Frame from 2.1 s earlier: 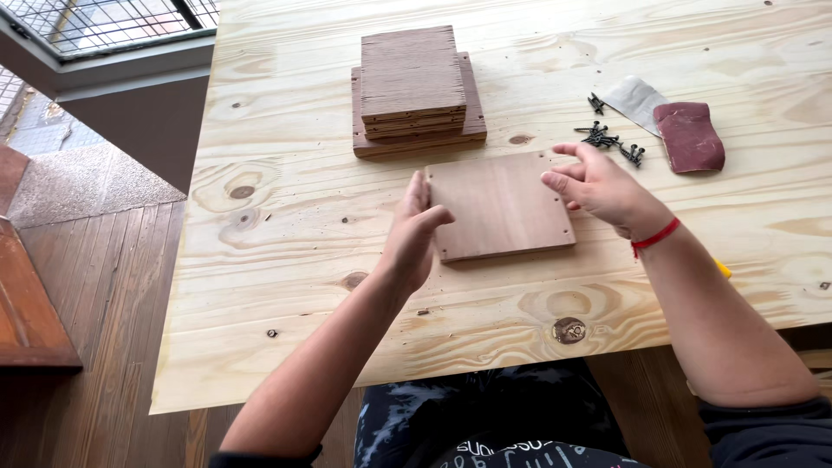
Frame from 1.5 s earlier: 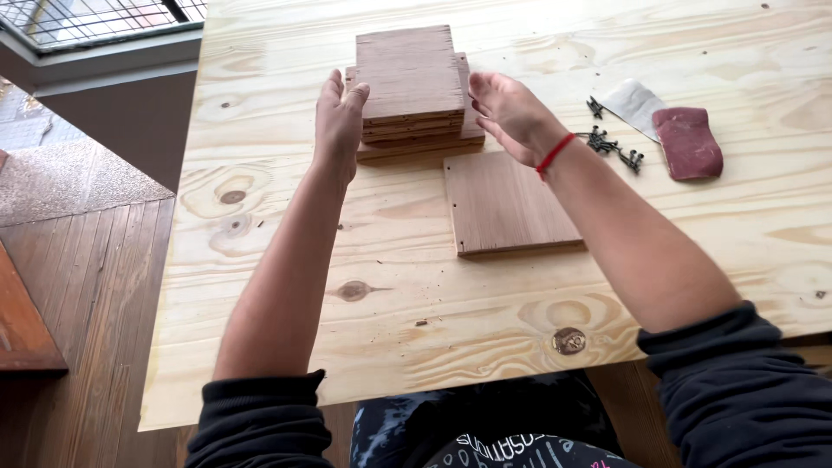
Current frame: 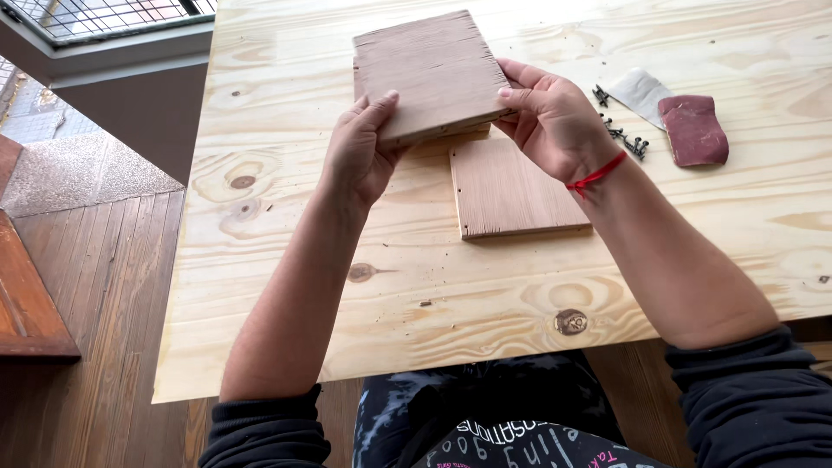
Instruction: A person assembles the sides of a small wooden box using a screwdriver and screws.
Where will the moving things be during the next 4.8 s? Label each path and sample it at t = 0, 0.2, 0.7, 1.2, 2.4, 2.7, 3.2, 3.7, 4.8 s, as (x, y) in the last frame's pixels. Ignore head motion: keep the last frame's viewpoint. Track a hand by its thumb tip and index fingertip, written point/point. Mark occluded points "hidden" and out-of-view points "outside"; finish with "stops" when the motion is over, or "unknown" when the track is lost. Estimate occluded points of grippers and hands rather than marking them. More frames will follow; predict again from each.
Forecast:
plywood panel with corner holes: (517, 190) (517, 190) (517, 190) (531, 192) (579, 174) (617, 181) (609, 207) (604, 186) (571, 140)
plywood panel with edge holes: (432, 78) (414, 108) (422, 191) (463, 161) (440, 167) (406, 199) (443, 234) (524, 242) (543, 210)
left hand: (395, 95)/(392, 87) (373, 124)/(369, 109) (383, 215)/(386, 209) (427, 180)/(428, 175) (403, 194)/(396, 187) (370, 196)/(379, 189) (452, 234)/(432, 219) (467, 182)/(482, 205) (472, 174)/(493, 190)
right hand: (500, 98)/(478, 62) (528, 125)/(509, 89) (545, 168)/(580, 123) (552, 155)/(570, 127) (610, 176)/(627, 111) (640, 165)/(661, 108) (609, 216)/(647, 165) (605, 214)/(632, 197) (586, 171)/(601, 152)

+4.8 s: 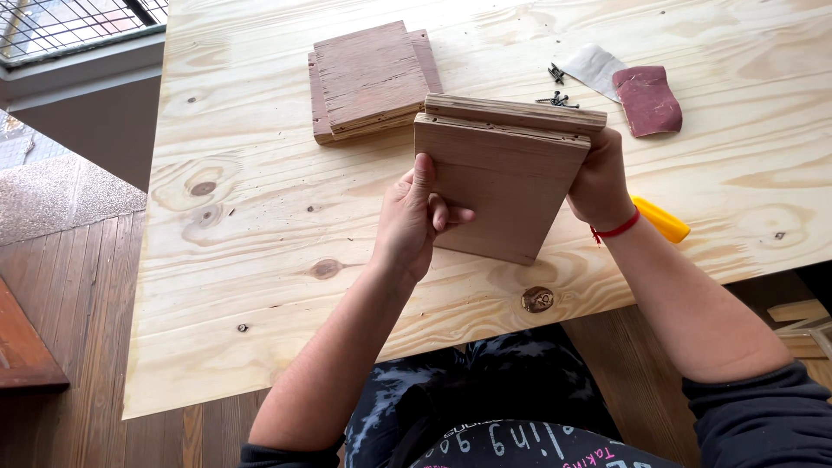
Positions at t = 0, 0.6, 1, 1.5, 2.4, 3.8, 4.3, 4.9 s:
plywood panel with corner holes: (516, 114) (514, 117) (514, 116) (515, 113) (545, 129) (490, 118) (500, 120) (501, 119)
plywood panel with edge holes: (495, 187) (496, 188) (497, 188) (497, 186) (468, 211) (470, 202) (488, 193) (488, 194)
left hand: (422, 157)/(448, 172) (436, 171)/(429, 178) (444, 171)/(433, 161) (459, 189)/(445, 172) (406, 182)/(419, 191) (335, 191)/(427, 146) (433, 157)/(436, 163) (435, 159)/(432, 178)
right hand: (538, 147)/(550, 126) (535, 153)/(545, 130) (533, 157)/(542, 134) (531, 166)/(539, 142) (528, 170)/(534, 146) (531, 166)/(537, 154) (556, 148)/(554, 119) (547, 156)/(556, 126)

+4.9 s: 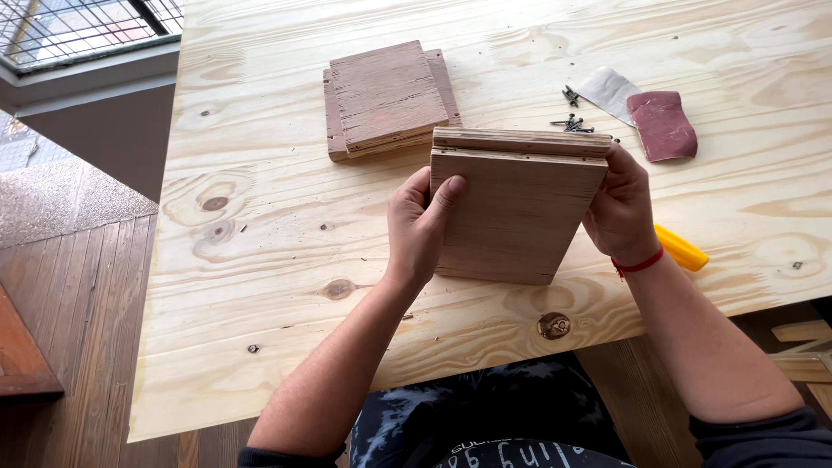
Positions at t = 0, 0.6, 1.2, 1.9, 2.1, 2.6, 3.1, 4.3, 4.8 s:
plywood panel with corner holes: (523, 140) (528, 158) (525, 159) (501, 175) (504, 187) (549, 189) (501, 137) (494, 142) (495, 157)
plywood panel with edge holes: (510, 216) (516, 243) (504, 240) (466, 239) (450, 236) (465, 261) (423, 231) (411, 230) (408, 222)
left hand: (459, 180)/(454, 198) (467, 180)/(468, 203) (458, 180)/(461, 197) (436, 169)/(438, 147) (451, 166)/(459, 110) (541, 243)/(573, 185) (490, 202)/(524, 149) (513, 192)/(528, 145) (505, 193)/(515, 153)
right hand: (568, 179)/(578, 150) (580, 167)/(581, 158) (585, 176)/(582, 172) (542, 217)/(551, 205) (533, 243)/(552, 226) (533, 276)/(569, 193) (474, 226)/(521, 153) (563, 109)/(561, 117) (535, 181)/(528, 174)

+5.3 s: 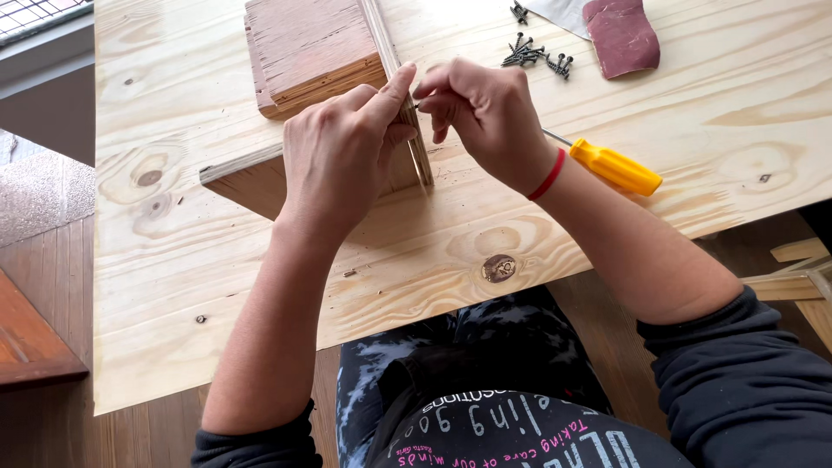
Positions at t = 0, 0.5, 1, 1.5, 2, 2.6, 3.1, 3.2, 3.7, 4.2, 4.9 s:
yellow-handled screwdriver: (581, 151) (581, 151) (581, 151) (581, 151) (581, 151) (587, 134) (563, 62) (561, 62) (554, 62) (550, 68) (549, 56)
left hand: (408, 124)/(410, 68) (412, 127)/(396, 48) (406, 121)/(423, 47) (404, 129)/(414, 81) (405, 131)/(417, 81) (400, 131)/(420, 77) (400, 131)/(421, 78) (398, 130)/(423, 78) (395, 130)/(420, 78) (393, 128)/(398, 64) (395, 135)/(399, 69)
right hand: (427, 92)/(418, 98) (423, 109)/(429, 108) (418, 84)/(444, 124) (422, 94)/(444, 128) (420, 88)/(444, 132) (589, 152)/(586, 130) (569, 57)/(553, 43) (568, 56)/(552, 43) (561, 58)/(544, 41) (591, 62)/(569, 44) (587, 61)/(559, 31)

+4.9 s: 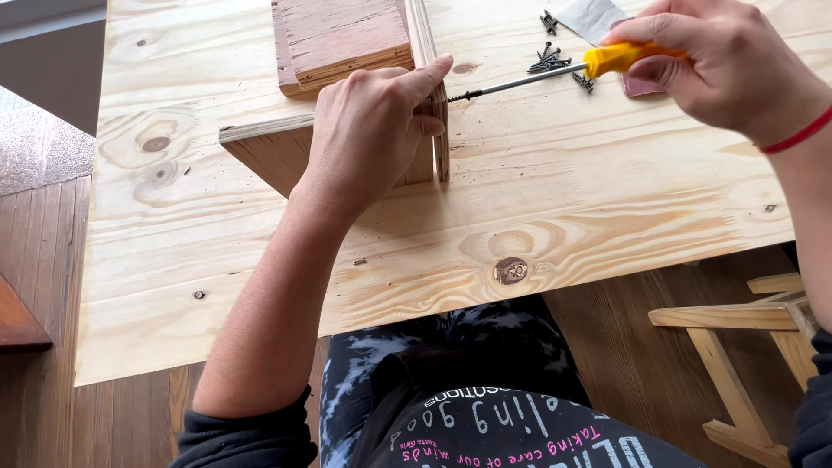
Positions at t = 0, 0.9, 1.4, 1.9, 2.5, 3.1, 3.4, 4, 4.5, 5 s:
yellow-handled screwdriver: (594, 64) (596, 69) (594, 74) (593, 69) (596, 64) (583, 69) (586, 71) (590, 78) (574, 84) (591, 78)
right hand: (630, 73)/(607, 40) (635, 94)/(642, 43) (612, 108)/(638, 48) (613, 97)/(622, 28) (634, 33)/(630, 47) (617, 64)/(616, 91) (623, 99)/(643, 43) (631, 93)/(635, 69) (599, 117)/(599, 67) (640, 86)/(636, 54)

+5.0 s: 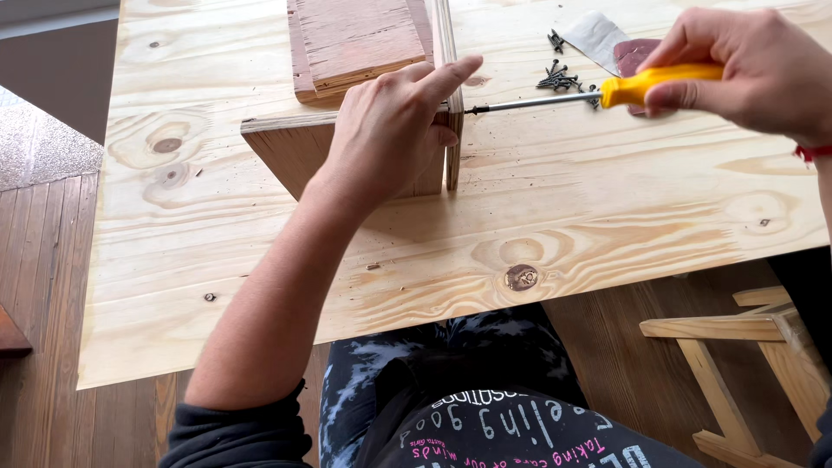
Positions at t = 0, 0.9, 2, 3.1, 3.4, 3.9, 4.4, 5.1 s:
left hand: (448, 139)/(473, 57) (411, 134)/(475, 85) (416, 129)/(482, 74) (418, 137)/(478, 75) (420, 127)/(482, 73) (424, 131)/(480, 75) (433, 133)/(482, 76) (453, 137)/(480, 72)
right hand: (653, 103)/(649, 73) (644, 115)/(635, 92) (624, 117)/(642, 63) (665, 92)/(662, 57) (648, 114)/(670, 62) (665, 106)/(669, 62) (678, 61)/(634, 65) (644, 62)/(650, 105)

